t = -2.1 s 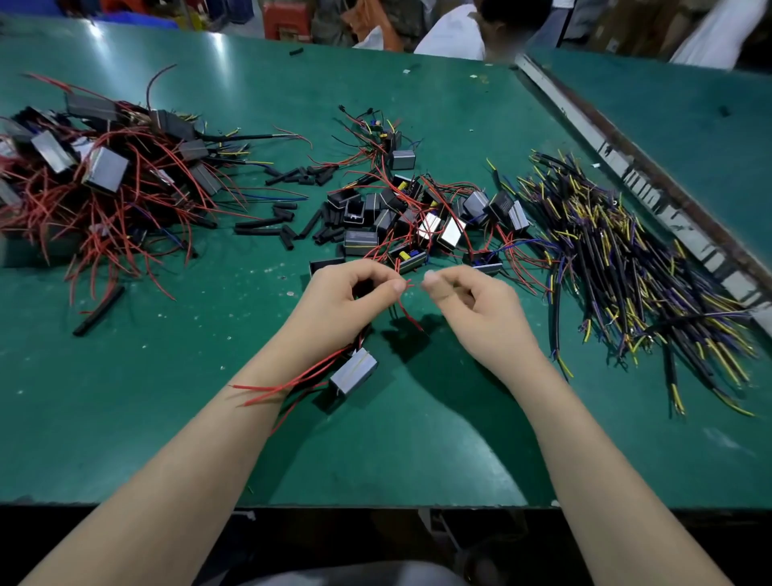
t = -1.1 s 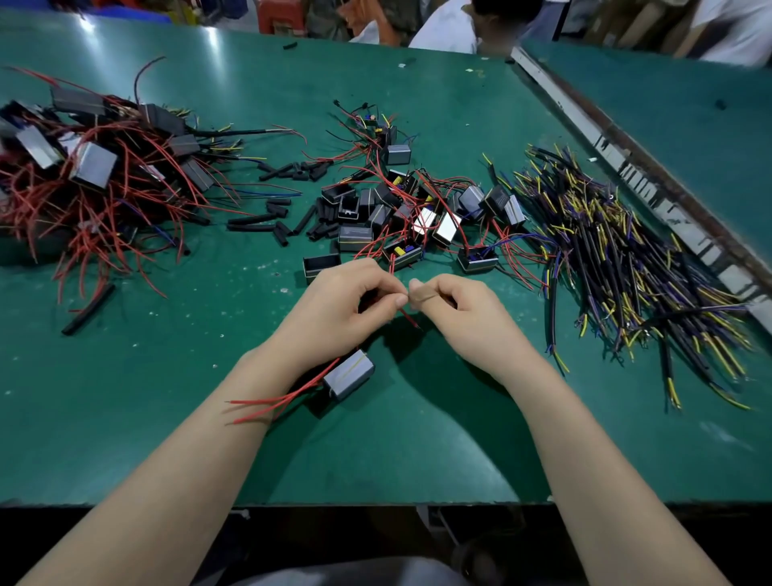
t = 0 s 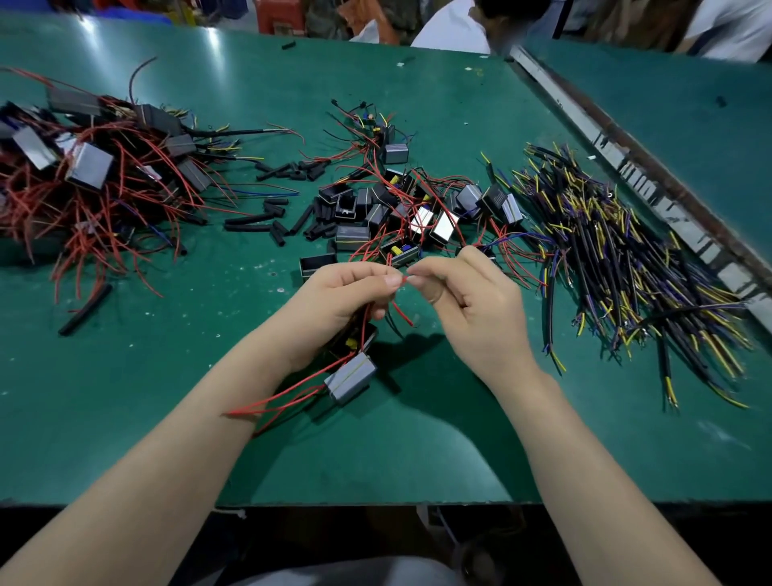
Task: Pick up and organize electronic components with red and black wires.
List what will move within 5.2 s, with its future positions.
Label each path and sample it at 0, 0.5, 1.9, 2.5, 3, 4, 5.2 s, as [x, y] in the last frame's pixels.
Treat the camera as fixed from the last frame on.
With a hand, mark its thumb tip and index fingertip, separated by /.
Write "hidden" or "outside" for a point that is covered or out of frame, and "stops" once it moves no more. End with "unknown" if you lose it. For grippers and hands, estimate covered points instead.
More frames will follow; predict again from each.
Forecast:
grey box modules with red and black wires: [351, 362] [345, 364] [336, 348] [345, 360] [341, 364] [333, 368] [332, 352]
left hand: [401, 280]/[412, 293] [397, 289]/[400, 292] [381, 261]/[385, 268] [399, 278]/[405, 289] [392, 295]/[394, 294] [399, 294]/[396, 290] [399, 287]/[399, 287]
right hand: [418, 266]/[412, 262] [418, 297]/[413, 312] [444, 257]/[436, 270] [417, 273]/[412, 271] [409, 295]/[405, 311] [421, 248]/[406, 252] [412, 289]/[409, 304]

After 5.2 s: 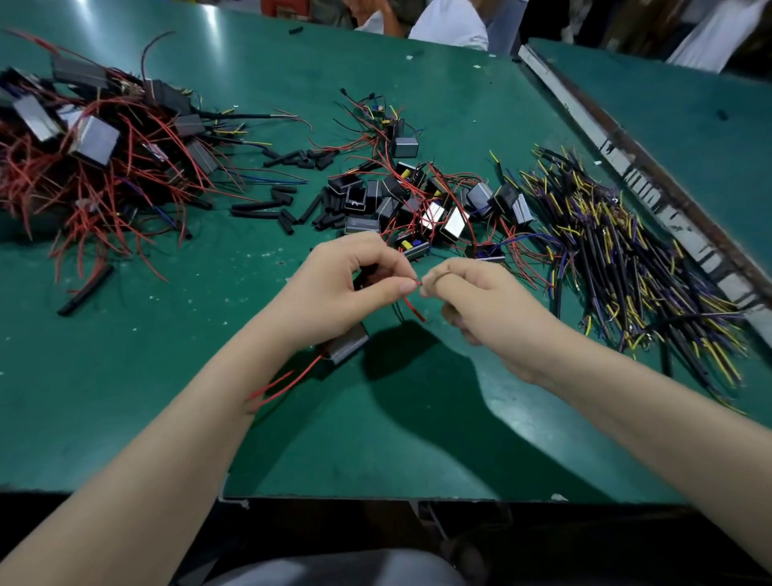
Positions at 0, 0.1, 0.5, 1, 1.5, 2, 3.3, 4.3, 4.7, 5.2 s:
grey box modules with red and black wires: [344, 346] [345, 352] [350, 344] [353, 345] [373, 359] [422, 376] [413, 373] [411, 365] [424, 350] [418, 355]
short black sleeve tube: hidden hidden [491, 301] [463, 280] [466, 272] [478, 266] [442, 279] [428, 281] [440, 287] [439, 292]
left hand: [415, 283]/[414, 282] [416, 288]/[414, 287] [406, 261]/[404, 265] [403, 259]/[405, 262] [424, 274]/[427, 272] [449, 271]/[455, 275] [432, 289]/[446, 310] [429, 284]/[431, 293] [438, 267]/[424, 235] [438, 273]/[449, 275]
right hand: [426, 285]/[424, 300] [425, 299]/[432, 304] [458, 255]/[448, 262] [457, 256]/[466, 242] [461, 253]/[485, 226] [472, 257]/[500, 239] [451, 247]/[471, 241] [449, 257]/[450, 264] [476, 244]/[471, 252] [458, 248]/[456, 252]

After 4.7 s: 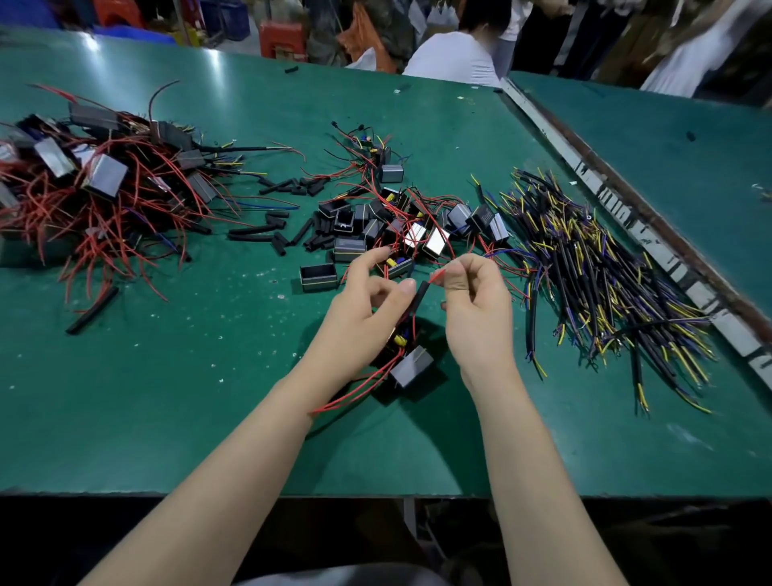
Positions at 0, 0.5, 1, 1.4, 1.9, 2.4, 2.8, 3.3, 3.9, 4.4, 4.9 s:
short black sleeve tube: [416, 300] [415, 303] [415, 307] [414, 310] [415, 312] [414, 312] [413, 310] [414, 310] [414, 311] [413, 319] [422, 321]
black cable with yellow and purple leads: [531, 319] [531, 319] [532, 299] [530, 281] [519, 282] [651, 240] hidden hidden hidden hidden hidden
black cable with yellow and purple leads: hidden hidden hidden hidden hidden hidden hidden [576, 244] [521, 260] [462, 285] [491, 259]
left hand: [413, 281]/[400, 252] [414, 286]/[425, 288] [419, 306]/[421, 294] [418, 288]/[423, 295] [421, 288]/[426, 293] [419, 288]/[424, 294] [417, 287]/[422, 293] [417, 287]/[422, 292] [418, 289]/[424, 293] [421, 297]/[427, 298] [429, 297]/[434, 302]
right hand: [449, 259]/[444, 267] [433, 263]/[430, 266] [521, 319]/[550, 308] [518, 276]/[526, 273] [509, 279]/[509, 267] [646, 260]/[623, 260] [563, 258]/[588, 264] [593, 238]/[581, 261] [532, 215]/[515, 205] [464, 247]/[462, 251] [489, 241]/[492, 236]

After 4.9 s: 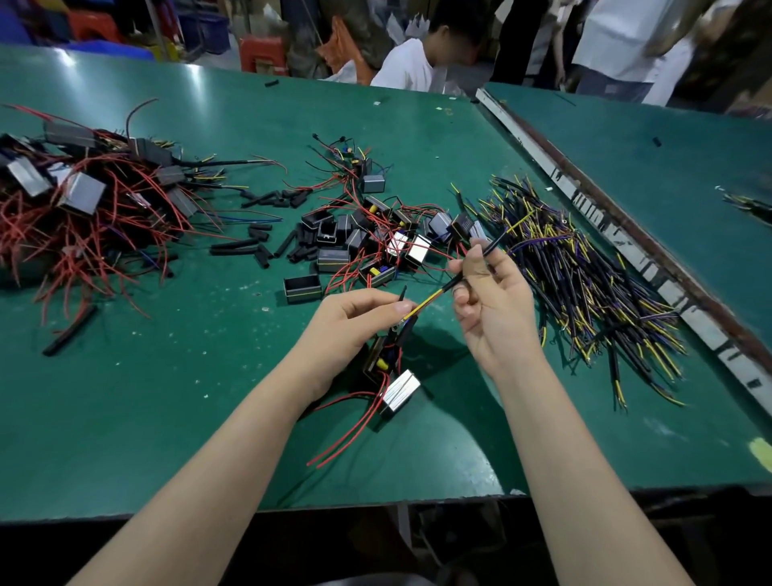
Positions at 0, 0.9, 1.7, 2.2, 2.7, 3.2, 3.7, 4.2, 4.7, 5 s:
short black sleeve tube: [405, 330] [398, 337] [391, 330] [390, 328] [390, 320] [386, 318] [382, 318] stops
black cable with yellow and purple leads: [470, 266] [478, 260] [450, 271] [450, 271] [447, 271] [444, 273] [461, 277] [441, 297] [461, 281] [459, 280]
left hand: [411, 306]/[416, 311] [414, 312]/[419, 309] [392, 285]/[394, 301] [395, 292]/[399, 290] [376, 281]/[383, 282] [369, 271]/[382, 272] [395, 287]/[401, 286] [369, 270]/[378, 286] [377, 275]/[389, 284] [378, 277]/[390, 290]
right hand: [468, 248]/[471, 244] [485, 243]/[456, 257] [439, 264]/[421, 274] [433, 269]/[422, 277] [428, 264]/[421, 283] [425, 263]/[416, 280] [425, 262]/[422, 264] [403, 284]/[404, 279] [435, 264]/[434, 271] [417, 271]/[415, 256]

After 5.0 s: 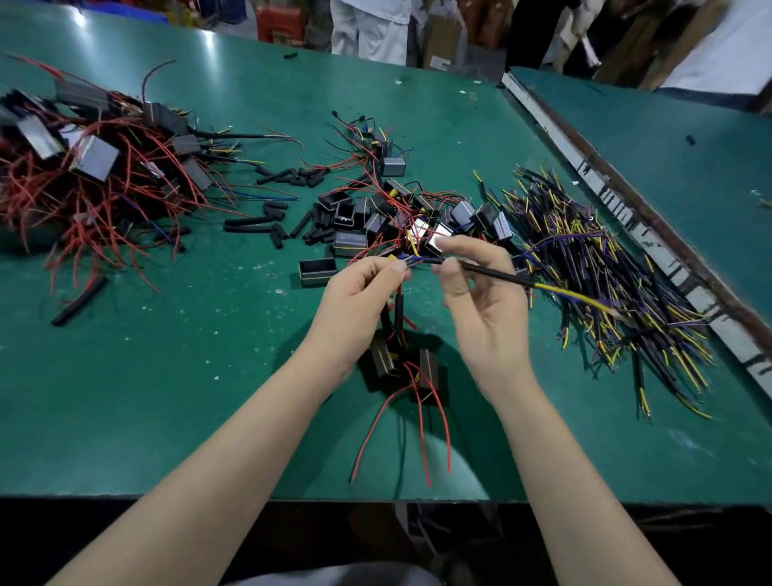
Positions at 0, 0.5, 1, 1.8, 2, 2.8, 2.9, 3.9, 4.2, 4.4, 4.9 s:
grey box modules with red and black wires: [404, 362] [409, 379] [412, 379] [410, 374] [409, 375] [408, 377] [409, 377] [381, 379] [404, 378] [402, 376] [391, 375]
short black sleeve tube: [399, 312] [409, 324] [409, 325] [408, 324] [406, 327] [407, 325] [408, 325] hidden hidden hidden hidden
black cable with yellow and purple leads: [487, 272] [474, 318] [482, 238] [504, 240] [494, 242] [488, 242] [488, 240] [466, 250] [464, 261] [468, 263] [481, 256]
left hand: [400, 264]/[414, 278] [414, 287]/[423, 304] [417, 275]/[424, 292] [424, 280]/[432, 295] [427, 287]/[429, 298] [416, 283]/[424, 289] [416, 282]/[424, 288] [408, 286]/[416, 297] [410, 279]/[416, 292] [411, 283]/[411, 298] [412, 275]/[419, 292]
right hand: [444, 260]/[443, 243] [440, 285]/[425, 278] [440, 275]/[438, 288] [452, 262]/[438, 276] [445, 266]/[430, 284] [438, 270]/[428, 279] [439, 273]/[433, 274] [429, 271]/[426, 287] [427, 271]/[427, 278] [427, 277]/[428, 279] [426, 271]/[423, 269]

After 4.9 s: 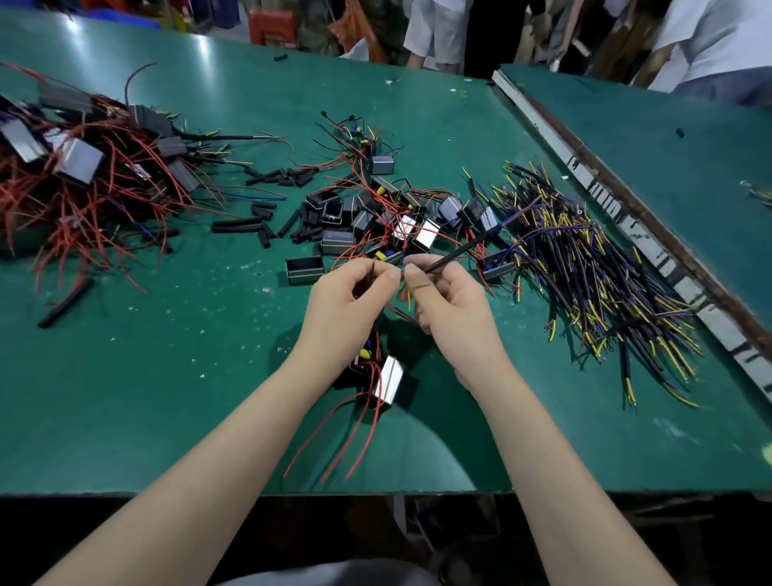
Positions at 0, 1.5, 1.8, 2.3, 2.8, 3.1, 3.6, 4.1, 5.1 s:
grey box modules with red and black wires: [376, 370] [374, 376] [367, 370] [363, 383] [360, 388] [367, 384] [367, 388] [364, 398] [348, 401]
black cable with yellow and purple leads: [463, 249] [481, 264] [464, 262] [468, 288] [467, 316] [461, 305] [457, 308] [557, 291] [457, 325]
left hand: [396, 270]/[403, 286] [397, 274]/[401, 291] [397, 272]/[406, 288] [420, 304]/[418, 313] [413, 296]/[411, 299] [407, 278]/[407, 289] [407, 287]/[409, 298] [416, 313]/[412, 324] [416, 337]/[412, 338]
right hand: [409, 266]/[406, 264] [413, 272]/[409, 282] [469, 241]/[464, 257] [428, 293]/[424, 290] [419, 292]/[426, 309] [442, 247]/[440, 261] [426, 286]/[424, 290] [416, 306]/[419, 299] [428, 335]/[427, 348]

